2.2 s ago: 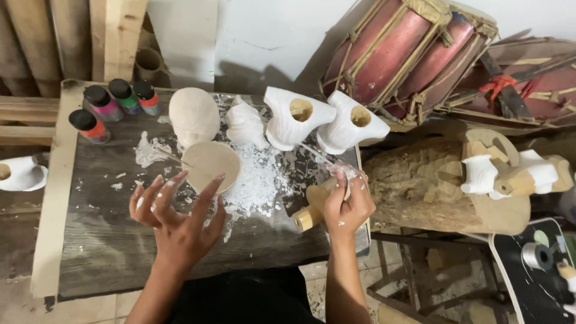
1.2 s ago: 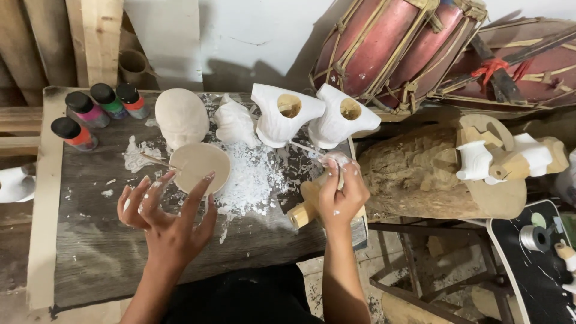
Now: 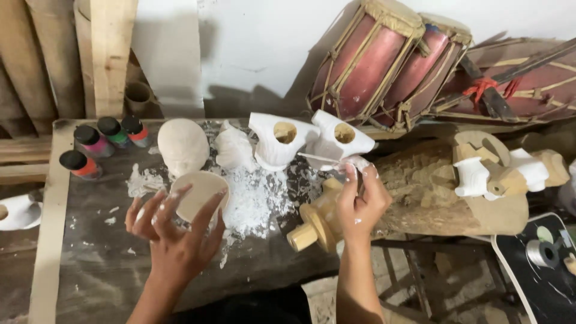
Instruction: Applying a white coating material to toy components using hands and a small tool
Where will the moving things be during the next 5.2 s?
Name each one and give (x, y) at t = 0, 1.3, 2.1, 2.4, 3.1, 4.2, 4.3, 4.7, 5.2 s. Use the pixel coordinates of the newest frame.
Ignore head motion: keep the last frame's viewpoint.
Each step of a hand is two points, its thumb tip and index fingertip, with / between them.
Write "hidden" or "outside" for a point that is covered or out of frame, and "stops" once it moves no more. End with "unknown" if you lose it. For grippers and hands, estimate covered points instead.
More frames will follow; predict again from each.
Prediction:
thin paintbrush coated in white: (324, 159) (312, 173) (307, 172) (310, 162) (298, 165) (288, 158) (291, 155) (285, 170) (295, 140)
left hand: (217, 208)/(219, 200) (233, 182)/(230, 204) (229, 192)/(230, 208) (218, 196)/(224, 205) (216, 203)/(221, 201) (222, 206)/(224, 206) stops
right hand: (351, 169)/(347, 173) (336, 184)/(332, 193) (331, 180)/(327, 189) (342, 172)/(333, 168) (323, 176)/(314, 179) (309, 170)/(297, 170) (312, 168)/(299, 167) (306, 176)/(298, 179) (314, 148)/(307, 152)

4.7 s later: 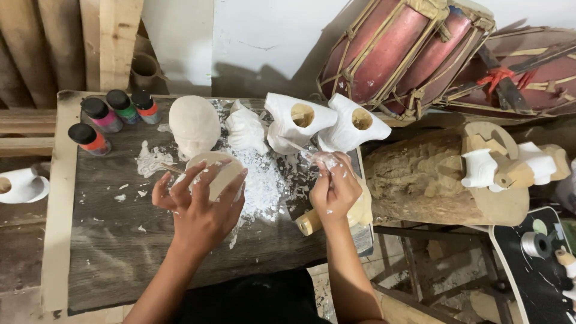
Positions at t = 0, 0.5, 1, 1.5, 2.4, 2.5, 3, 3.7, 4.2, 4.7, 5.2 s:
thin paintbrush coated in white: (303, 151) (316, 120) (313, 153) (319, 133) (293, 161) (295, 159) (304, 153) (317, 144) (327, 159) (340, 152) (326, 166)
right hand: (324, 159)/(315, 161) (336, 130)/(329, 134) (332, 164)/(322, 165) (340, 146)/(330, 146) (307, 177)/(296, 172) (310, 173)/(297, 168) (322, 164)/(307, 161) (340, 166)/(328, 163) (349, 178)/(340, 179) (362, 173)/(354, 172) (347, 186)/(340, 185)

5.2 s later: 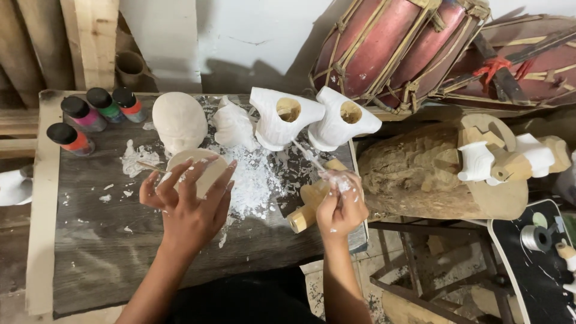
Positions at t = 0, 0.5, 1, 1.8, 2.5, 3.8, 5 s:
thin paintbrush coated in white: (313, 160) (306, 154) (306, 150) (294, 161) (224, 166) (207, 107) (209, 110)
left hand: (223, 182)/(230, 176) (221, 178)/(229, 176) (229, 163)/(244, 150) (235, 154)/(240, 126) (149, 146)/(146, 150) (71, 156)/(100, 122) (114, 141)/(132, 119)
right hand: (335, 180)/(328, 180) (326, 173)/(316, 170) (327, 166)/(319, 166) (314, 172)/(307, 171) (232, 169)/(225, 166) (238, 99)/(245, 113) (235, 104)/(227, 112)

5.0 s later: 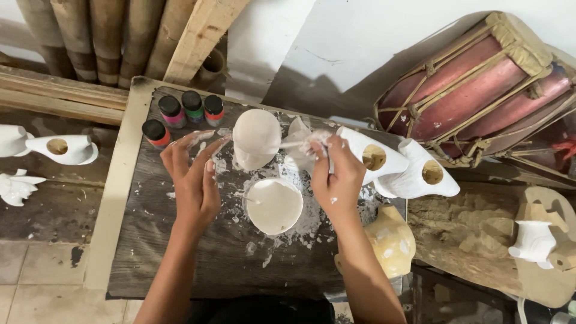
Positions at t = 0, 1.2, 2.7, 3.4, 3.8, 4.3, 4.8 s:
thin paintbrush coated in white: (297, 144) (299, 154) (283, 149) (285, 153) (292, 157) (276, 141) (271, 143)
left hand: (208, 162)/(226, 139) (216, 157)/(233, 138) (218, 157)/(231, 138) (218, 158)/(230, 139) (218, 157)/(230, 139) (221, 158)/(231, 139) (219, 163)/(230, 145)
right hand: (324, 145)/(314, 150) (323, 159)/(312, 166) (307, 153)/(297, 158) (307, 150)/(304, 160) (316, 161)/(305, 167) (297, 142)/(289, 150) (292, 140)/(284, 150)

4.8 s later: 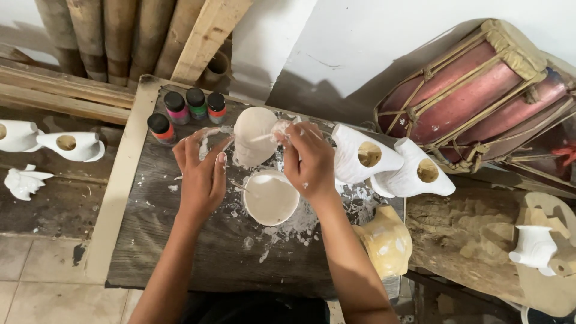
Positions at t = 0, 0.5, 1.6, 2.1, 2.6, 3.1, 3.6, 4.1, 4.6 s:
thin paintbrush coated in white: (270, 136) (280, 126) (283, 199) (325, 158) (280, 120) (284, 138) (283, 125) (277, 120) (275, 123)
left hand: (220, 156)/(232, 140) (221, 155)/(233, 139) (242, 201)/(249, 174) (252, 203)/(250, 177) (212, 179)/(236, 157) (224, 163)/(237, 141) (228, 159)/(238, 135) stops
right hand: (290, 134)/(283, 143) (306, 129)/(298, 140) (297, 201)/(292, 205) (366, 157)/(355, 154) (308, 120)/(307, 132) (314, 141)/(315, 151) (312, 121)/(311, 132) (304, 124)/(301, 131) (302, 119)/(299, 123)

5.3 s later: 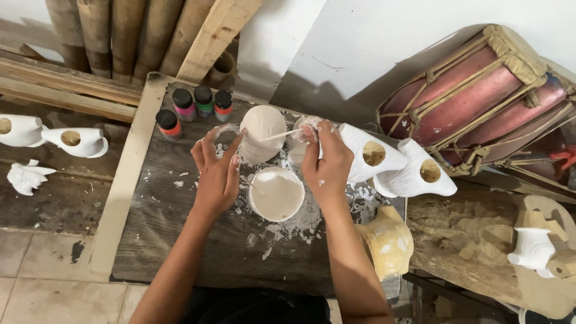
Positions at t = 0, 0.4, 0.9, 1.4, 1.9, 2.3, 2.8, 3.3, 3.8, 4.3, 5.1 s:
thin paintbrush coated in white: (288, 133) (286, 104) (287, 131) (280, 96) (282, 129) (286, 98) (288, 130) (289, 139) (292, 130) (292, 100) (299, 107)
right hand: (312, 131)/(309, 135) (313, 106)/(310, 112) (316, 128)/(314, 137) (303, 91)/(303, 96) (305, 124)/(302, 133) (311, 95)/(310, 101) (317, 131)/(314, 140) (320, 140)/(319, 152) (326, 132)/(320, 140) (317, 101)/(314, 105) (323, 110)/(319, 114)

